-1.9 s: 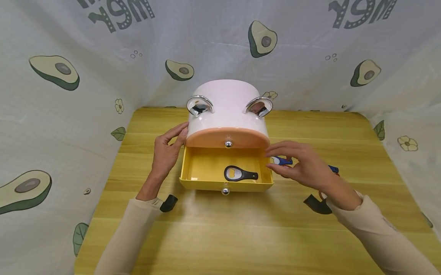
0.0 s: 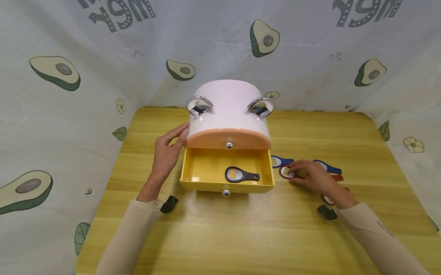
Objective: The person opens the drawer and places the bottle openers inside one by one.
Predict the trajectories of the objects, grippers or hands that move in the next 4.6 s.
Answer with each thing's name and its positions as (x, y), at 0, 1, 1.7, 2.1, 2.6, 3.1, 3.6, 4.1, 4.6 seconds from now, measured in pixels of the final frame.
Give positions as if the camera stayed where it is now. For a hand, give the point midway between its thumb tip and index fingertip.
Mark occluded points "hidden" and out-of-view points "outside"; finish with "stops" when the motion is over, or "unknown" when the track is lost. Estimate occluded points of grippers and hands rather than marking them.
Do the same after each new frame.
red bottle opener: (291, 173) (290, 176) (294, 163) (287, 160) (256, 163) (244, 166) (232, 154) stops
right hand: (298, 179) (297, 179) (301, 168) (294, 166) (260, 169) (252, 172) (263, 164) (293, 153) (288, 162)

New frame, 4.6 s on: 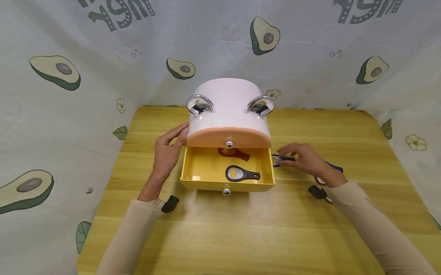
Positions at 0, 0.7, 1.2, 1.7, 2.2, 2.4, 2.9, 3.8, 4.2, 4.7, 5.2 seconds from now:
blue bottle opener: (282, 160) (282, 162) (288, 155) (291, 152) (240, 168) (226, 168) (212, 171) (210, 177) stops
right hand: (289, 160) (284, 165) (294, 160) (295, 157) (243, 176) (229, 177) (216, 178) (301, 168) (317, 177) (337, 194) (336, 200)

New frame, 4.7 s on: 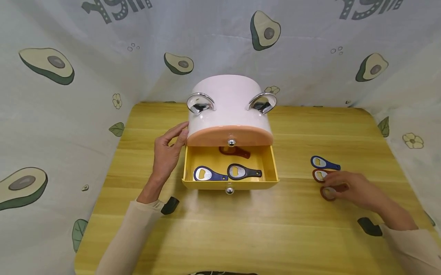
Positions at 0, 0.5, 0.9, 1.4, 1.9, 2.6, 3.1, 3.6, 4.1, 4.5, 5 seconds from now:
red bottle opener: (333, 191) (332, 192) (331, 196) (322, 187) (307, 167) (232, 165) (217, 162) (221, 157) stops
yellow drawer: (230, 169) (230, 169) (230, 169) (230, 169) (230, 169) (230, 169) (230, 169) (230, 169) (229, 168) (229, 167) (229, 159)
right hand: (336, 193) (335, 199) (334, 202) (325, 190) (308, 171) (236, 169) (222, 169) (235, 186) (237, 196) (236, 193) (235, 176)

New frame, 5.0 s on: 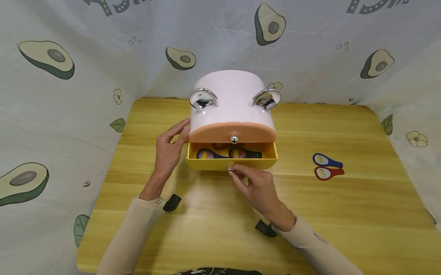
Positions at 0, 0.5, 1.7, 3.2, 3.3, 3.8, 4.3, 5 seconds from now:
pale gray-green drawer: hidden (226, 160) (227, 160) (230, 171) stops
right hand: (237, 173) (237, 157) (237, 165) (240, 190) (246, 189) (286, 181) (325, 177) (327, 179)

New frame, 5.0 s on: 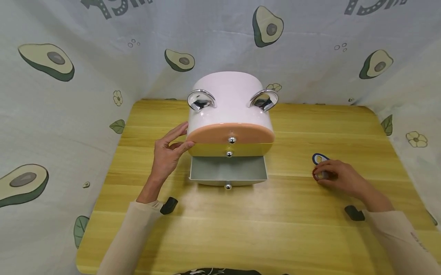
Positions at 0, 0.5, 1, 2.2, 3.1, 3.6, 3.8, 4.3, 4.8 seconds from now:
red bottle opener: (326, 175) (324, 178) (309, 171) (250, 169) (224, 173) stops
right hand: (327, 180) (324, 181) (310, 174) (251, 175) (289, 163) (315, 160) (322, 160) (327, 165) (326, 166)

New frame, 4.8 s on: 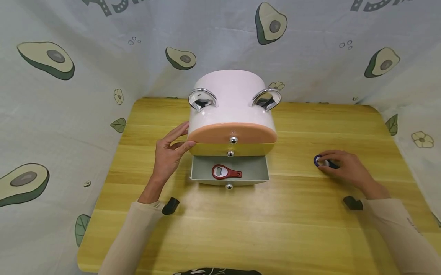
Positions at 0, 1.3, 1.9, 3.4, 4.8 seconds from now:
blue bottle opener: (326, 163) (291, 164) (258, 172) (228, 162) (228, 162)
right hand: (329, 166) (295, 169) (262, 179) (246, 183) (236, 181)

